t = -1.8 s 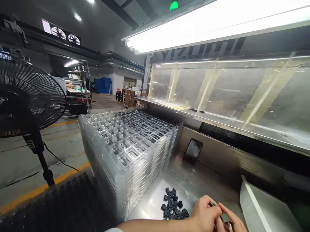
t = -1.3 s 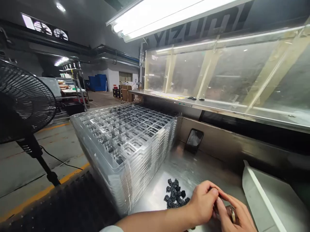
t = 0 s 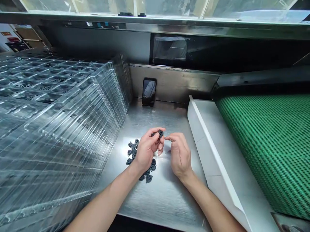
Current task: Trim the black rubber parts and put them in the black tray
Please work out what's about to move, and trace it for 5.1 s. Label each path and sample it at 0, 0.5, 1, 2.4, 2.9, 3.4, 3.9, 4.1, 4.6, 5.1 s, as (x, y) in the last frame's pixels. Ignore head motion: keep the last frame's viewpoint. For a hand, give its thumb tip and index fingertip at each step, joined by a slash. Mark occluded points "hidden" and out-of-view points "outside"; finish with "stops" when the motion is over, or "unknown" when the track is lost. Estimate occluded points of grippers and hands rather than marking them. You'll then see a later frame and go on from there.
small metal trimming knife: (172, 144) (168, 140) (168, 140) (171, 138) (178, 145) (173, 147) (172, 145) (175, 145) (178, 146) (183, 145)
small black rubber part: (160, 133) (163, 136) (163, 136) (164, 136) (160, 137) (162, 138) (165, 140) (162, 139) (164, 140) (168, 141)
left hand: (160, 132)/(163, 130) (164, 136)/(165, 132) (164, 136)/(166, 132) (165, 136)/(167, 132) (162, 135)/(161, 134) (164, 136)/(162, 136) (168, 140)/(167, 138) (164, 137)/(163, 135) (161, 131)/(162, 140) (169, 138)/(170, 141)
right hand: (175, 142)/(165, 140) (169, 142)/(164, 145) (169, 142)/(165, 144) (172, 141)/(166, 140) (171, 140)/(168, 140) (161, 143)/(162, 142) (163, 144)/(162, 143) (161, 145)/(164, 146) (165, 142)/(168, 144) (172, 139)/(170, 141)

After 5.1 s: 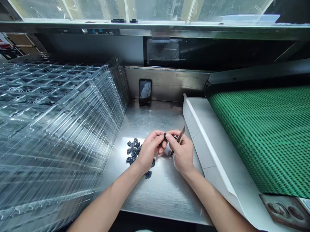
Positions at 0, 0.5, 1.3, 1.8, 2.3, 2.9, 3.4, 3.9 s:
small metal trimming knife: (178, 140) (178, 140) (163, 136) (164, 136) (163, 137) (164, 137) (172, 137) (178, 139)
small black rubber part: (165, 137) (165, 137) (159, 133) (159, 132) (159, 133) (159, 133) (160, 134) (163, 136)
left hand: (165, 134)/(166, 137) (167, 136)/(166, 137) (159, 131)/(160, 129) (159, 131)/(161, 130) (159, 131)/(161, 130) (159, 132)/(161, 131) (160, 132)/(162, 131) (164, 135)/(166, 134)
right hand: (168, 134)/(166, 137) (166, 135)/(169, 132) (163, 138)/(161, 144) (164, 137)/(162, 143) (163, 138)/(162, 144) (164, 138)/(162, 144) (167, 136)/(164, 138) (172, 134)/(170, 140)

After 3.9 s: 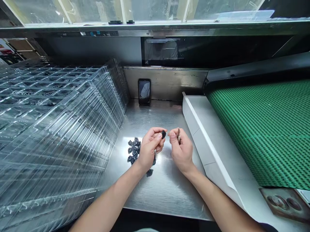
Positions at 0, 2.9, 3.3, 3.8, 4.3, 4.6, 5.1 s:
small metal trimming knife: (178, 137) (168, 142) (169, 144) (166, 144) (167, 144) (172, 140) (174, 139)
right hand: (172, 132)/(170, 138) (160, 138)/(157, 136) (162, 140)/(157, 138) (162, 141)/(156, 139) (162, 140)/(157, 138) (165, 137)/(162, 133) (163, 136)/(164, 135)

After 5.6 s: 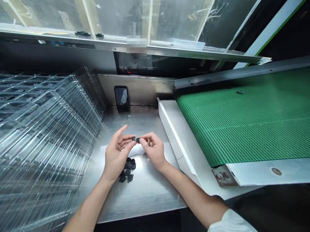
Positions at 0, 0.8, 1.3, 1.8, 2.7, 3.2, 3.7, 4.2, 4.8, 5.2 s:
small metal trimming knife: (149, 141) (149, 144) (148, 145) (148, 141) (136, 141) (136, 141) (137, 141) (137, 140) (136, 142) (138, 138)
small black rubber part: (137, 140) (136, 140) (135, 140) (134, 140) (131, 139) stops
left hand: (135, 141)/(126, 126) (134, 141)/(139, 134) (134, 141)/(140, 136) unknown
right hand: (141, 139)/(141, 140) (138, 138)/(141, 141) (137, 140)/(139, 143) (136, 140)/(139, 142) (137, 142)/(138, 146) (138, 142)/(138, 146) (138, 142)/(138, 146) (138, 142)/(138, 146) (138, 142)/(137, 147) (141, 139)/(140, 144)

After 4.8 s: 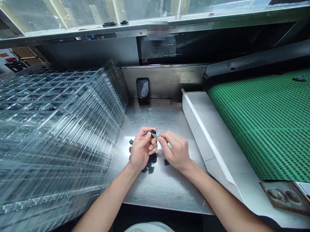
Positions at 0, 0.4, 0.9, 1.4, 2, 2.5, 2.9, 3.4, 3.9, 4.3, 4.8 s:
small metal trimming knife: (158, 137) (161, 133) (172, 137) (178, 135) (173, 139) (170, 136) (170, 139) (170, 137) (158, 136) stops
small black rubber part: (153, 133) (153, 133) (159, 136) hidden hidden hidden hidden hidden hidden hidden hidden
small black rubber part: (167, 162) (167, 162) (167, 162) (164, 152) (160, 140) (158, 136) (159, 137) (157, 136) (152, 133) stops
left hand: (152, 132)/(154, 130) (152, 131)/(155, 130) (159, 134)/(159, 136) (169, 157)/(167, 158) (163, 143)/(161, 141) (159, 140)/(159, 134) (157, 136)/(163, 133) (157, 135)/(162, 132) (153, 132)/(156, 128) stops
right hand: (161, 137)/(160, 142) (164, 134)/(162, 139) (164, 133)/(164, 139) (172, 130)/(170, 136) (163, 134)/(162, 136) (160, 134)/(161, 138) (161, 135)/(162, 143) (160, 135)/(159, 141) (159, 137)/(157, 140) stops

